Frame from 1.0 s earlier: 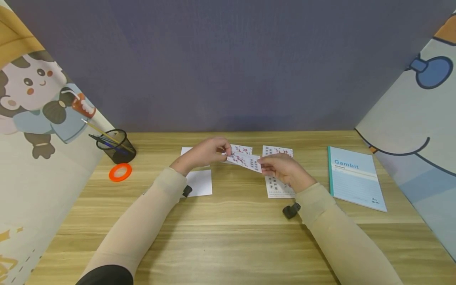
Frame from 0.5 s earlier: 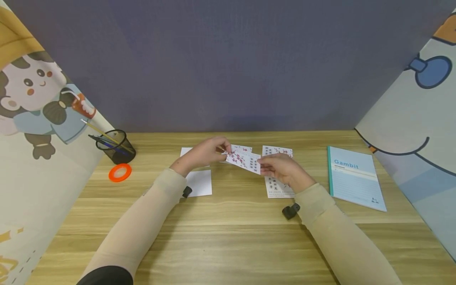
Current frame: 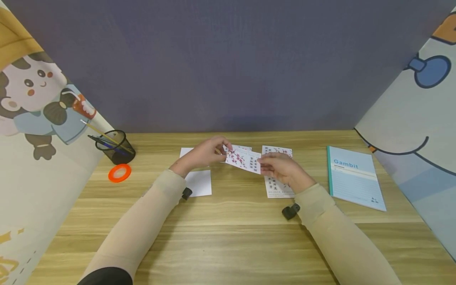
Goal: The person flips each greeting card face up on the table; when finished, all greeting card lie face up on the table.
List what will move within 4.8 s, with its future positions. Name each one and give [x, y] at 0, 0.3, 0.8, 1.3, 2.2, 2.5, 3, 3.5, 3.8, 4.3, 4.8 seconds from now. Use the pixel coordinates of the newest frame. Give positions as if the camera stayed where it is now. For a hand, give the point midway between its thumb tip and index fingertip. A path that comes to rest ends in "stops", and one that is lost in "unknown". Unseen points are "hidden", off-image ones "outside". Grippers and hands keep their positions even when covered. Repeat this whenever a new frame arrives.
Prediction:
white greeting card with plum blossom print: [243, 160] [243, 158] [242, 159] [240, 162] [239, 173] [237, 178] [238, 180] [239, 182] [239, 183] [242, 183] [231, 186]
left hand: [231, 153] [229, 145] [229, 147] [231, 149] [230, 164] [229, 167] [229, 171] [229, 175] [229, 176] [229, 176] [219, 160]
right hand: [260, 160] [261, 159] [261, 158] [259, 160] [256, 167] [256, 172] [254, 175] [254, 175] [254, 174] [254, 174] [248, 161]

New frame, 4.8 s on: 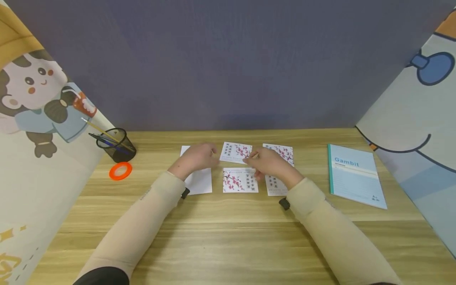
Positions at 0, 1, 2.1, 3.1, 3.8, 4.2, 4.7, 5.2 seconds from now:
white greeting card with plum blossom print: [185, 150] [185, 150] [192, 158] [192, 157] [193, 156] stops
left hand: [219, 158] [191, 157] [188, 158] [191, 158] [183, 155] [179, 156] stops
right hand: [248, 160] [224, 153] [213, 153] [210, 163] [212, 161] [213, 161] stops

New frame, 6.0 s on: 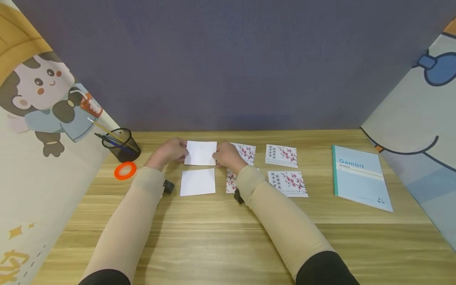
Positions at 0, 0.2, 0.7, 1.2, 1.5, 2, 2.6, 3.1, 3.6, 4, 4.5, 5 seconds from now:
white greeting card with plum blossom print: [201, 153] [201, 152] [202, 149] [203, 147] [204, 146] [205, 143] [207, 140] [207, 139] [207, 141] [207, 142] stops
left hand: [187, 152] [187, 150] [189, 146] [189, 144] [190, 143] [190, 140] [192, 139] [192, 139] [192, 141] [192, 142] stops
right hand: [219, 157] [219, 156] [219, 152] [219, 149] [220, 148] [222, 147] [225, 144] [226, 142] [223, 144] stops

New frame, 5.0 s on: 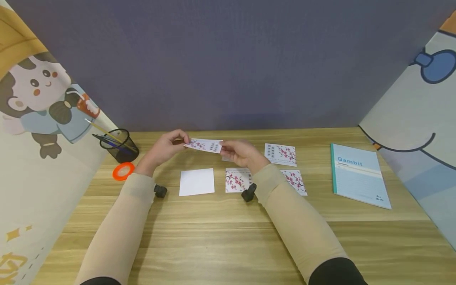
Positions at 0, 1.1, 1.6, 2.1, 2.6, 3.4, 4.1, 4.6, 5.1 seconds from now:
white greeting card with plum blossom print: [204, 145] [203, 146] [202, 148] [202, 150] [202, 152] stops
left hand: [188, 145] [186, 140] [183, 138] [188, 145] [190, 148] [185, 148] [185, 148] [185, 150] [183, 155]

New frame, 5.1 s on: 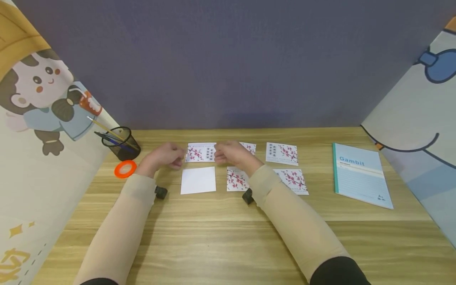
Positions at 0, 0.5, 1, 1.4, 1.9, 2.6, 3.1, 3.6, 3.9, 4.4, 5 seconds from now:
white greeting card with plum blossom print: [198, 180] [198, 180] [198, 180] [198, 181] [198, 181] [198, 181] [198, 181] [198, 179] [199, 178] [198, 177] [200, 169]
left hand: [185, 154] [186, 164] [187, 165] [187, 173] [186, 181] [185, 181] [185, 180] [184, 178] [185, 176] [185, 172] [186, 165]
right hand: [217, 148] [213, 158] [214, 164] [213, 168] [213, 170] [213, 172] [213, 174] [213, 172] [214, 171] [214, 170] [216, 164]

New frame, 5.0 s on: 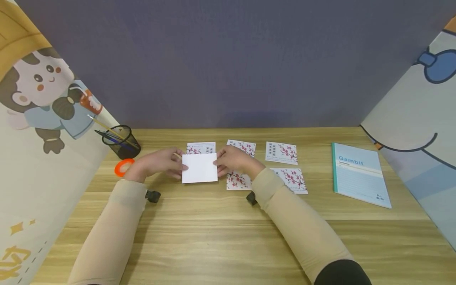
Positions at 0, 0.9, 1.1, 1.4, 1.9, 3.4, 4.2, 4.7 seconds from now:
white greeting card with plum blossom print: [199, 168] [201, 160] [201, 159] [201, 157] [202, 154] [205, 153] stops
left hand: [186, 164] [187, 156] [187, 155] [186, 155] [187, 153] [190, 153] [189, 156] [190, 157]
right hand: [216, 163] [218, 155] [218, 154] [219, 151] stops

